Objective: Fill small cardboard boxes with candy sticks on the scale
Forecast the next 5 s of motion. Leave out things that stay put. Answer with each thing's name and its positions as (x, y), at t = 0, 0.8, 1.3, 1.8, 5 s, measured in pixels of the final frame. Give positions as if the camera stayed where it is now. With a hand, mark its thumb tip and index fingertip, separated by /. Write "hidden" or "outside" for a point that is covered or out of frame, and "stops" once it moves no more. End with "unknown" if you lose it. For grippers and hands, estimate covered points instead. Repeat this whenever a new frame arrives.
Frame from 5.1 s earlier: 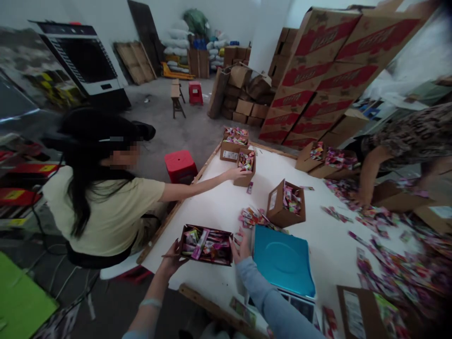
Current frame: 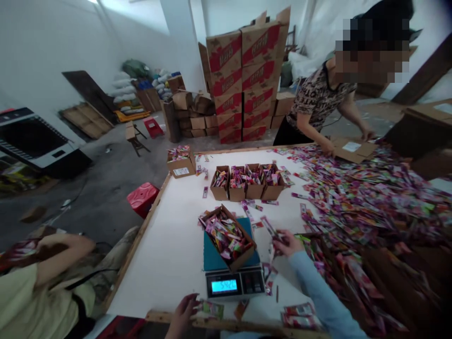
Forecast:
small cardboard box of candy: (319, 261) (319, 261) (319, 261) (319, 261) (293, 276)
right hand: (273, 241)/(273, 233) (275, 267)/(275, 268) unknown

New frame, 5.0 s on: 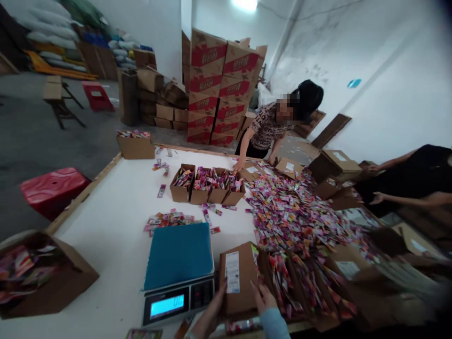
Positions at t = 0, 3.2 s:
small cardboard box of candy: (242, 279) (107, 251)
small cardboard box of candy: (280, 284) (249, 298)
right hand: (254, 283)/(250, 284) (256, 329)/(249, 314)

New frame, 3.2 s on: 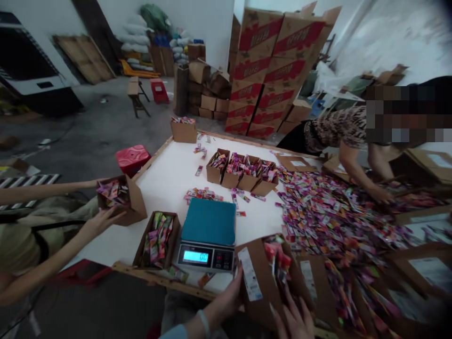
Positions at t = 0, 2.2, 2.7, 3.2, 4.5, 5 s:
small cardboard box of candy: (267, 278) (214, 213) stops
bunch of candy sticks: hidden (308, 235) (254, 229) (252, 242) stops
right hand: (270, 306)/(264, 292) (306, 226)/(314, 228) (253, 234)/(255, 226) (264, 211)/(263, 209) (244, 213)/(248, 209) unknown

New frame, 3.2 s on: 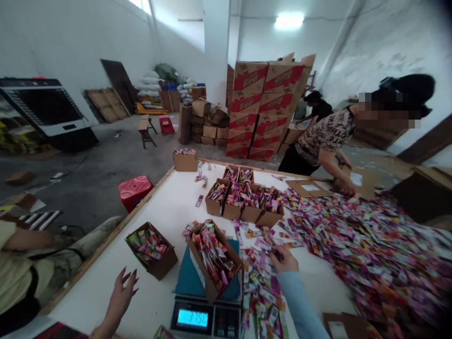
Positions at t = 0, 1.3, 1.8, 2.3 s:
bunch of candy sticks: (260, 278) (260, 278) (260, 278) (257, 292)
left hand: (137, 270)/(126, 267) (96, 326)/(96, 317) unknown
right hand: (269, 252)/(268, 249) (246, 257)/(250, 250) unknown

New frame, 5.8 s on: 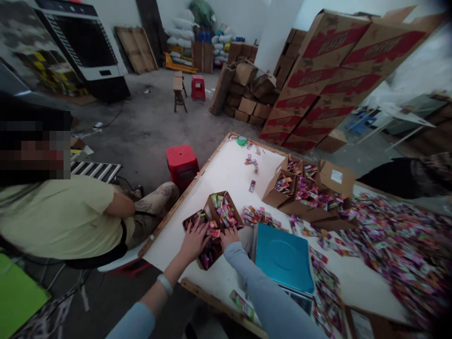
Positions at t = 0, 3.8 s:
small cardboard box of candy: (205, 239) (222, 214)
left hand: (210, 238)/(210, 226) (243, 246)/(241, 245)
right hand: (221, 238)/(219, 235) (357, 287)/(347, 277)

